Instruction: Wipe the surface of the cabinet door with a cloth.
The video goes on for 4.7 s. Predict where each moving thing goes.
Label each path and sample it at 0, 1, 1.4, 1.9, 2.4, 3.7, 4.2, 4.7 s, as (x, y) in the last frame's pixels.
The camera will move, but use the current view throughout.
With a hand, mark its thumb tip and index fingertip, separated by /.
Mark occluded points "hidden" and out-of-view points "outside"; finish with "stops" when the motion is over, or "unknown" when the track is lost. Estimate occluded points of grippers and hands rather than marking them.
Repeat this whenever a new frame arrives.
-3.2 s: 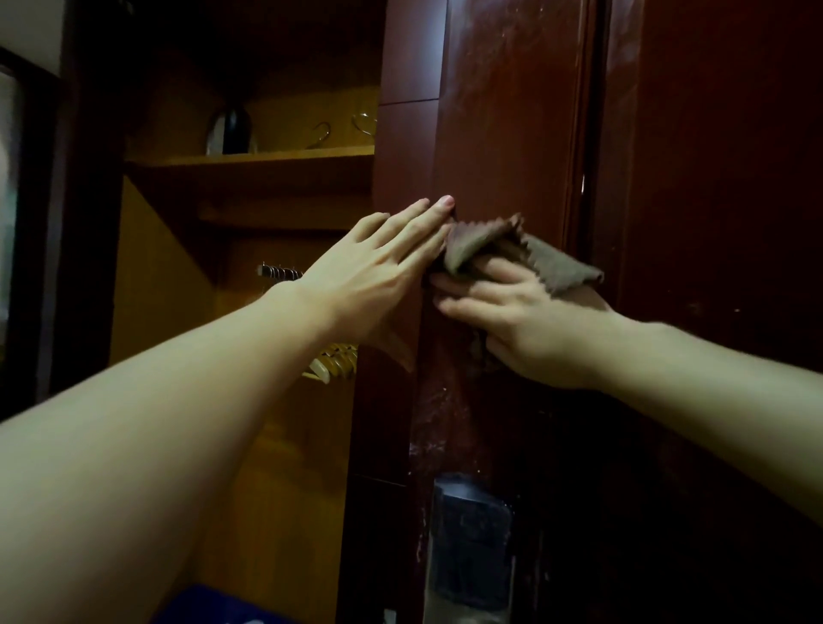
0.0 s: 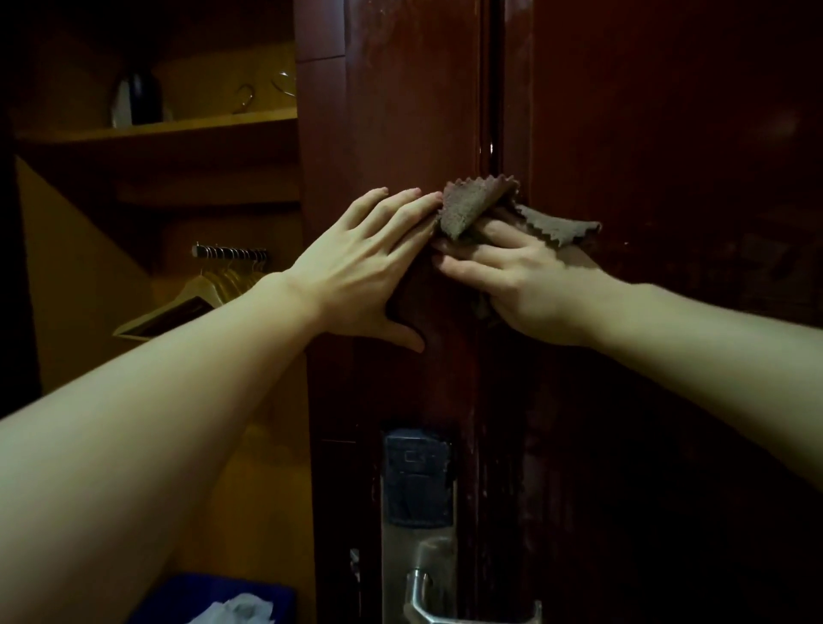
gray-brown cleaning cloth: (502, 212) (550, 245) (555, 274) (568, 246) (572, 281) (760, 215) (737, 264) (769, 270)
left hand: (429, 341)/(431, 206) (467, 322)/(460, 187) (478, 318)/(461, 186) (482, 316)/(477, 194) (497, 315)/(489, 202) (642, 325)/(635, 198) (631, 304)/(603, 192) (656, 290)/(645, 172)
right hand: (479, 277)/(440, 258) (528, 300)/(500, 264) (528, 333)/(502, 302) (526, 317)/(505, 285) (536, 338)/(510, 315) (678, 277)/(673, 213) (669, 338)/(649, 276) (702, 339)/(701, 271)

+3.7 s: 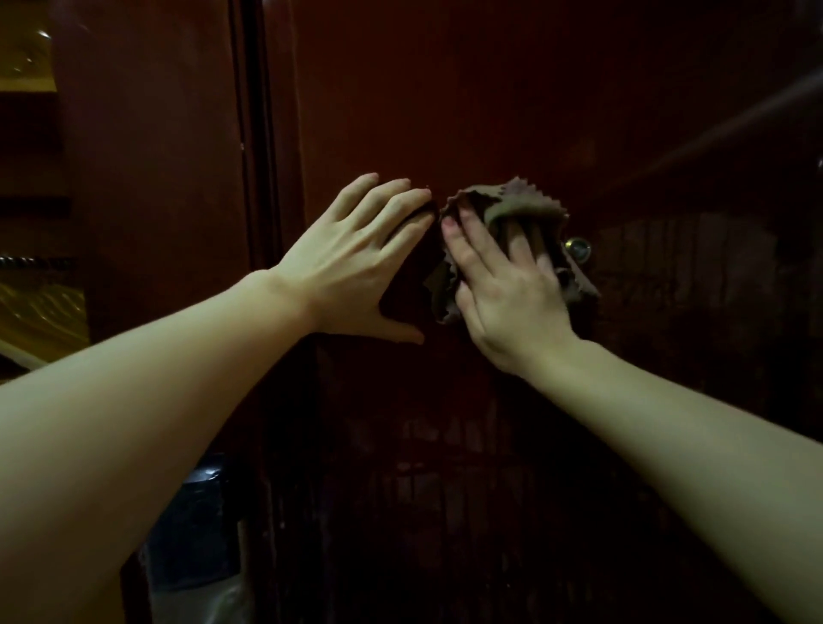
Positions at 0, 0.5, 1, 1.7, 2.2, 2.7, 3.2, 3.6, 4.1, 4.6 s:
gray-brown cleaning cloth: (512, 224) (502, 268) (529, 272) (599, 305) (640, 301) (689, 256) (749, 219) (762, 305) (800, 310) (822, 227)
left hand: (426, 329)/(414, 206) (413, 309)/(384, 198) (435, 295)/(421, 180) (532, 317)/(518, 208) (573, 308)/(554, 198) (644, 316)/(615, 199) (684, 303)/(651, 197) (693, 303)/(679, 193) (737, 298)/(719, 190) (761, 301)/(733, 195)
right hand: (457, 281)/(450, 220) (454, 339)/(436, 281) (483, 337)/(481, 275) (558, 369)/(545, 312) (595, 362)/(586, 305) (629, 316)/(628, 260) (671, 270)/(690, 207) (705, 357)/(709, 305) (740, 359)/(758, 304) (750, 273)/(768, 217)

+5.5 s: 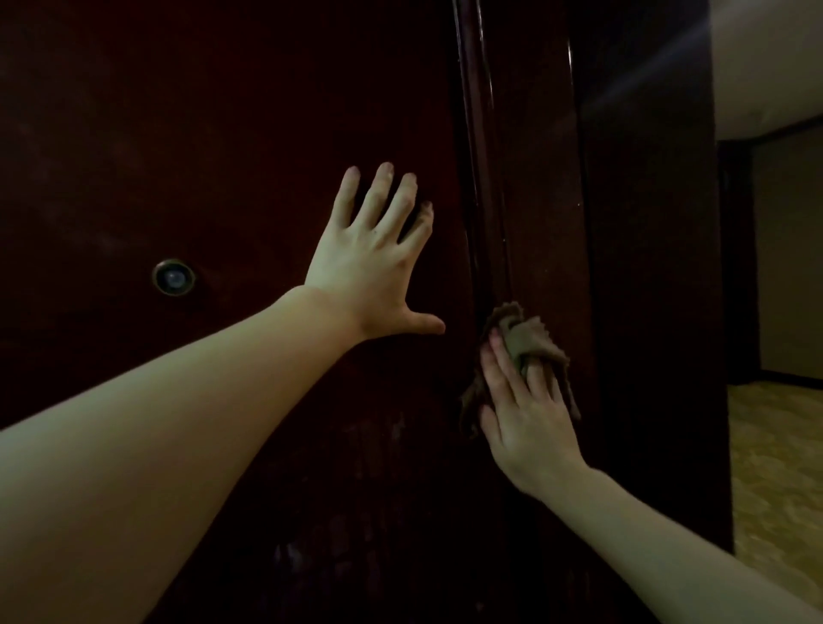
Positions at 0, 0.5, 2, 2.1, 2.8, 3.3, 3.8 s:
gray-brown cleaning cloth: (525, 345) (494, 293) (365, 345) (360, 342) (269, 468) (204, 469) (141, 453)
left hand: (449, 321)/(424, 193) (404, 334)/(397, 229) (228, 495)/(226, 360) (214, 514)/(208, 371) (103, 595)/(67, 420) outside outside
right hand: (479, 407)/(486, 346) (452, 364)/(446, 302) (338, 445)/(302, 386) (328, 440)/(298, 374) (244, 579)/(193, 529) (165, 588)/(117, 527) (86, 587)/(51, 512)

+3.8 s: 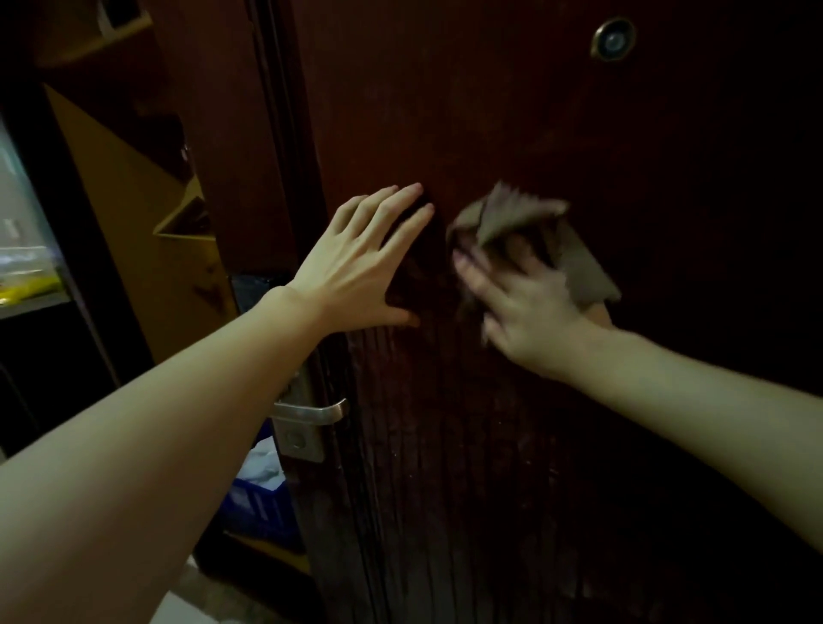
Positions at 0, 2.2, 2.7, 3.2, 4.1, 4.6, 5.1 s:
gray-brown cleaning cloth: (525, 232) (348, 243) (347, 250) (347, 257) (314, 298) (291, 319) (271, 258)
left hand: (417, 321)/(418, 201) (284, 335)/(249, 233) (297, 351)/(274, 248) (305, 348)/(276, 248) (261, 362)/(224, 266) stops
right hand: (485, 311)/(467, 259) (323, 305)/(301, 254) unknown

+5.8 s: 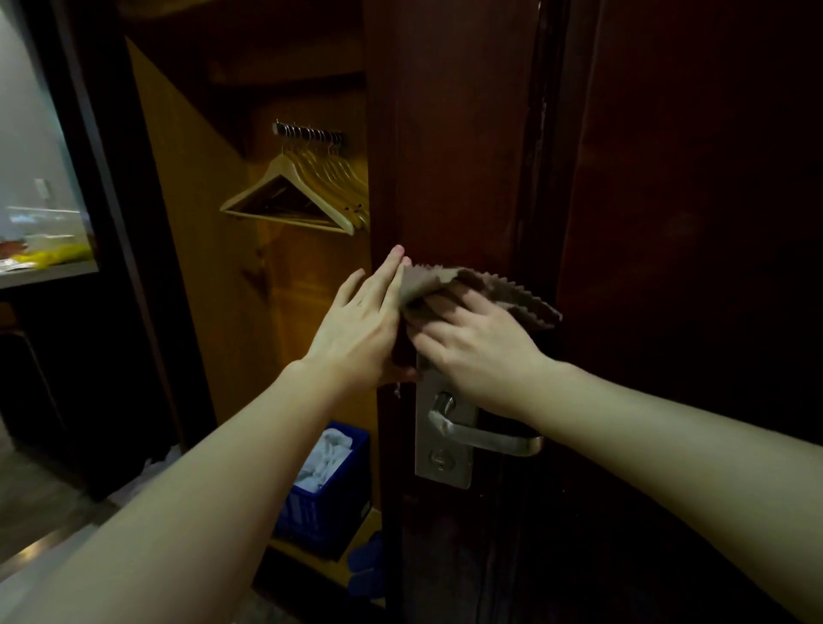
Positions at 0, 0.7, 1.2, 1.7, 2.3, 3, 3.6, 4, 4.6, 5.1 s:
gray-brown cleaning cloth: (471, 286) (529, 320) (577, 272) (642, 263) (667, 315) (633, 405) (573, 459) (589, 436) (544, 435) (525, 395)
left hand: (425, 373)/(410, 258) (479, 363)/(457, 256) (504, 365)/(477, 257) (518, 379)/(495, 266) (534, 389)/(516, 284) (532, 447)/(498, 362) (480, 451)/(456, 373) (489, 491)/(439, 434) (482, 532)/(452, 442) (478, 537)/(456, 441)
right hand: (434, 351)/(432, 335) (543, 377)/(517, 360) (580, 351)/(554, 302) (620, 348)/(597, 288) (633, 389)/(616, 335) (598, 468)/(598, 415) (559, 524)/(549, 479) (550, 496)/(549, 437) (512, 475)/(508, 425) (492, 428)/(487, 380)

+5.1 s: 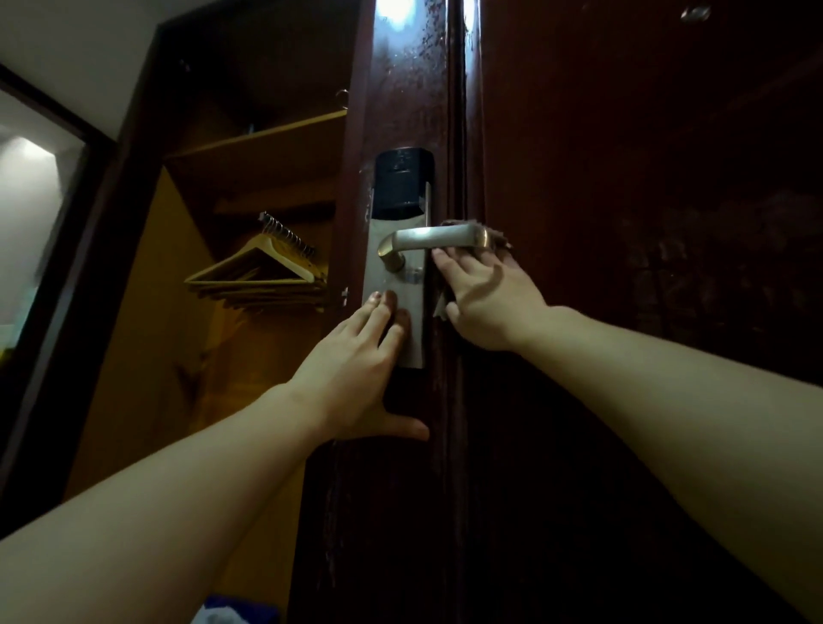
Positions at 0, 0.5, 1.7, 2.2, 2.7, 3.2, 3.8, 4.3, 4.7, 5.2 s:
gray-brown cleaning cloth: (471, 239) (476, 308) (576, 303) (615, 307) (658, 299) (678, 298) (724, 303) (700, 228) (672, 255) (784, 227)
left hand: (436, 431)/(405, 300) (435, 436)/(405, 298) (489, 426)/(446, 295) (496, 428)/(501, 302) (534, 431)/(538, 288) (583, 419)/(564, 273) (620, 394)/(587, 262) (632, 391)/(605, 260) (628, 391)/(602, 258) (626, 389)/(666, 245)
right hand: (443, 298)/(435, 242) (463, 386)/(432, 339) (543, 380)/(523, 310) (582, 388)/(555, 316) (616, 382)/(587, 310) (639, 368)/(609, 310) (675, 376)/(658, 320) (641, 283)/(629, 231) (639, 319)/(614, 272) (710, 274)/(716, 224)

